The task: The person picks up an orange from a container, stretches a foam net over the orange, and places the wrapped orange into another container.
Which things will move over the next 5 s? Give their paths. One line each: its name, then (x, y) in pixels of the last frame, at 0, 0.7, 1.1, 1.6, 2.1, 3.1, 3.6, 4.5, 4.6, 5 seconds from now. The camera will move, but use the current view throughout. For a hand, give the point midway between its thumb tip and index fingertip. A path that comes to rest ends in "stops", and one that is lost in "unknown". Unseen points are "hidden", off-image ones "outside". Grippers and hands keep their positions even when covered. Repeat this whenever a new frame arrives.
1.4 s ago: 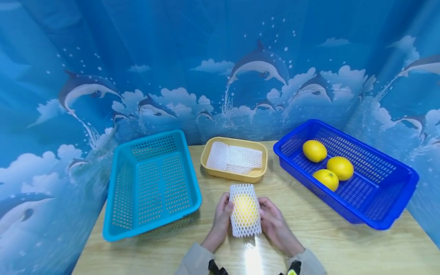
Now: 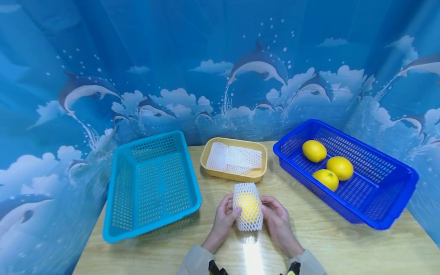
orange wrapped in white foam net: (247, 206) (250, 207) (251, 207) (239, 214) (221, 218) (151, 177) (136, 165) (144, 172) stops
left hand: (240, 202) (242, 201) (241, 202) (237, 209) (220, 211) (153, 167) (140, 162) stops
right hand: (260, 203) (261, 201) (261, 200) (250, 207) (244, 200) (194, 179) (185, 179) (193, 179) stops

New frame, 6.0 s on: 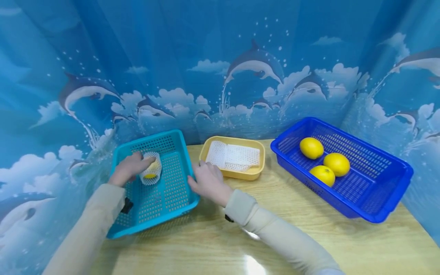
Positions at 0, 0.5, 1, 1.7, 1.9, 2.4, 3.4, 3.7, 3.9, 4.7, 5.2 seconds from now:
orange: (311, 148) (311, 148) (311, 148) (311, 148) (311, 148) (311, 148) (307, 152) (308, 154) (307, 153) (309, 142) (308, 139)
left hand: (147, 155) (171, 164) (195, 178) (241, 183) (254, 177) (287, 163) (301, 168) (301, 168) (302, 168) (298, 163) (290, 157)
right hand: (192, 177) (199, 175) (226, 168) (275, 150) (288, 144) (305, 134) (301, 150) (300, 154) (300, 153) (301, 143) (301, 139)

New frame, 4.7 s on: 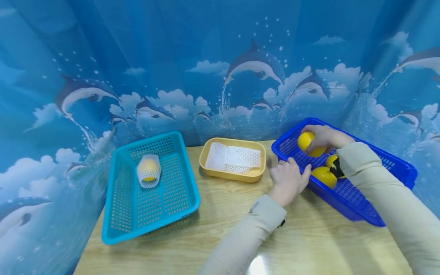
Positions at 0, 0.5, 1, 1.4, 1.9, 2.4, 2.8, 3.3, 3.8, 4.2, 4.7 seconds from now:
orange: (311, 144) (310, 141) (305, 150) (295, 170) (277, 203) (269, 216) (261, 221) (258, 229) (257, 227) (253, 226) (252, 223)
left hand: (300, 164) (292, 160) (278, 183) (272, 208) (261, 224) (260, 229) (262, 229) (263, 232) (263, 229) (261, 228) (257, 225)
right hand: (303, 144) (303, 141) (295, 149) (284, 169) (270, 205) (263, 217) (255, 224) (256, 233) (253, 227) (251, 219) (252, 222)

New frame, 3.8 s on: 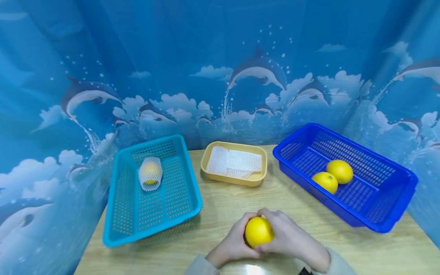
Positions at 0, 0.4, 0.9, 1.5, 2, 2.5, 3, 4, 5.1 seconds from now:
right hand: (254, 232) (253, 223) (254, 227) (252, 231) (255, 224) (259, 220) (262, 206) (259, 173) (248, 165)

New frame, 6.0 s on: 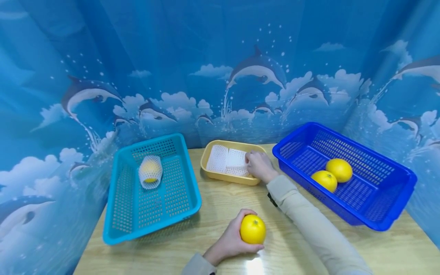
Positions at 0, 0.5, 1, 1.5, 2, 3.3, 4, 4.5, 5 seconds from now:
white foam net: (241, 159) (240, 152) (242, 147) (246, 148) (247, 161) (242, 194) (243, 201) (245, 204) (252, 220)
left hand: (259, 230) (259, 230) (260, 231) (260, 230) (260, 229) (241, 207) (234, 199) (233, 200) (240, 214)
right hand: (249, 164) (249, 157) (252, 153) (256, 155) (258, 170) (252, 207) (246, 217) (254, 204) (253, 208)

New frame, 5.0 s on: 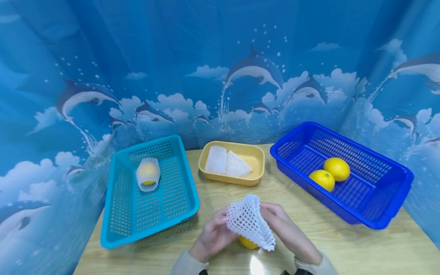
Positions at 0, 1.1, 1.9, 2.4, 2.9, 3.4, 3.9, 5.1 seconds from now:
white foam net: (250, 222) (254, 239) (252, 222) (252, 222) (252, 225) (251, 227) stops
left hand: (238, 215) (236, 222) (225, 203) (225, 204) (236, 209) (239, 214) (239, 216) (253, 232)
right hand: (251, 209) (252, 212) (264, 205) (264, 204) (262, 209) unknown

